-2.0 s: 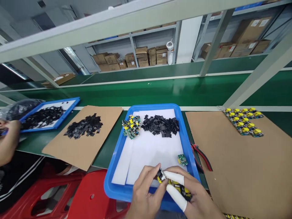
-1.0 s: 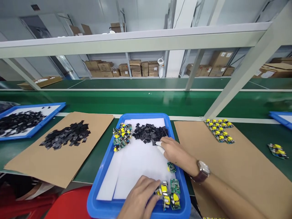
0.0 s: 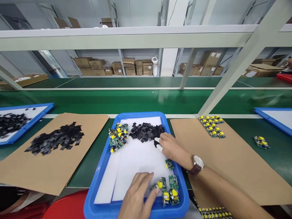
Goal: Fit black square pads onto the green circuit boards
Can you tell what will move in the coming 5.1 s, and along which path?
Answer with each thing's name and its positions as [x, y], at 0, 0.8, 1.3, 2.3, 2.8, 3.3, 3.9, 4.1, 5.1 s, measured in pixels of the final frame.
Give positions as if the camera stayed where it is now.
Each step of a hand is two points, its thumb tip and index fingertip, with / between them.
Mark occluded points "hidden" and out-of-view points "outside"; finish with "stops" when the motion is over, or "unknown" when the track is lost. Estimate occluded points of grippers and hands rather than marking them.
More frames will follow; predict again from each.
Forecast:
green circuit board with yellow transformer: [157, 186] [157, 186] hidden hidden hidden [160, 186] [151, 174] [152, 174] [159, 181]
black square pad: [156, 143] [159, 178] [161, 178] [164, 179] [165, 180] [175, 178] [167, 177] [164, 176] [161, 180]
left hand: [155, 189]/[156, 176] [154, 182]/[159, 181] [160, 181]/[160, 178] [160, 188]/[168, 184] [163, 188]/[169, 184] [156, 191]/[158, 174] [145, 175]/[149, 164] [146, 176]/[151, 166] [159, 192]/[156, 175]
right hand: [166, 144]/[161, 147] [161, 183]/[158, 181] [166, 180]/[161, 177] [169, 180]/[165, 178] [168, 183]/[165, 175] [179, 181]/[176, 174] [171, 182]/[168, 173] [169, 180]/[166, 173] [164, 184]/[164, 182]

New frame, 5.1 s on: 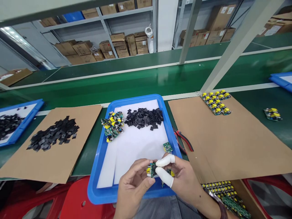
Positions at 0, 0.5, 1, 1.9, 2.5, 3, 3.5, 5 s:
green circuit board with yellow transformer: [152, 170] [153, 172] [151, 171] [113, 143] [87, 132] [89, 138] [93, 142] [118, 139]
black square pad: hidden hidden hidden hidden [150, 130] [147, 137] [161, 154] [163, 164]
left hand: [154, 178]/[150, 163] [155, 178]/[153, 169] [153, 178]/[150, 165] [119, 147]/[119, 137] [157, 173]/[164, 160] [98, 131]/[97, 127] [101, 137]/[102, 133] [157, 166]/[159, 168]
right hand: [158, 170]/[158, 169] [157, 173]/[154, 172] [158, 183]/[152, 169] [167, 171]/[162, 161] [165, 135]/[157, 138] [159, 136]/[151, 141] [168, 154]/[161, 153] [169, 166]/[167, 165]

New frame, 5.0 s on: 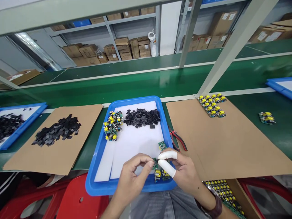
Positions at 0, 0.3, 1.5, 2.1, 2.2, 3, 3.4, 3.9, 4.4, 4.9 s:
green circuit board with yellow transformer: [156, 164] [153, 164] [149, 164] [150, 165] [150, 165] [150, 165] [149, 165] [143, 165] [140, 168] [142, 168]
black square pad: [156, 161] [162, 156] [151, 161] [150, 163] [151, 163] [152, 162] [152, 162] [150, 166] [148, 165] [153, 167]
left hand: [150, 163]/[152, 164] [152, 169]/[158, 156] [147, 166]/[147, 156] [148, 168]/[149, 159] [148, 169]/[149, 160] [148, 169]/[149, 159] [148, 170]/[148, 160] [147, 170]/[148, 163] [146, 162]/[150, 166] [146, 172]/[152, 168]
right hand: [161, 163]/[159, 161] [167, 159]/[164, 153] [154, 164]/[152, 163] [155, 165]/[151, 163] [155, 165]/[151, 163] [156, 164]/[152, 156] [156, 166]/[152, 159] [157, 170]/[154, 155] [155, 169]/[151, 158] [157, 168]/[154, 159]

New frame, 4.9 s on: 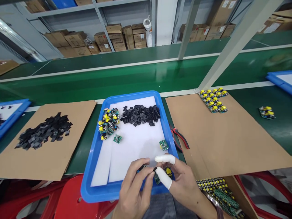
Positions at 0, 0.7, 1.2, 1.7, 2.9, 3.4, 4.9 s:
green circuit board with yellow transformer: [142, 168] [144, 173] [142, 175] [141, 176] [149, 167] [150, 168] [151, 170]
black square pad: [155, 169] [155, 170] [153, 171] [154, 178] [153, 167] stops
left hand: [147, 175]/[154, 171] [151, 170]/[154, 173] [149, 169]/[152, 175] [149, 174]/[152, 182] [149, 176]/[150, 159] [152, 175]/[151, 161] [152, 179]/[151, 162]
right hand: [159, 169]/[156, 161] [157, 172]/[158, 174] [156, 179]/[154, 175] [156, 191]/[158, 184] [158, 168]/[153, 166] [157, 167]/[155, 168] [159, 171]/[155, 172]

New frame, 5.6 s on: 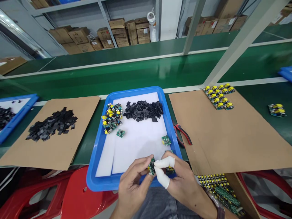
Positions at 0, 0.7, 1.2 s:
left hand: [152, 172]/[153, 161] [154, 171]/[155, 160] [152, 170]/[151, 155]
right hand: [160, 167]/[156, 169] [161, 168]/[155, 170] [160, 170]/[157, 156]

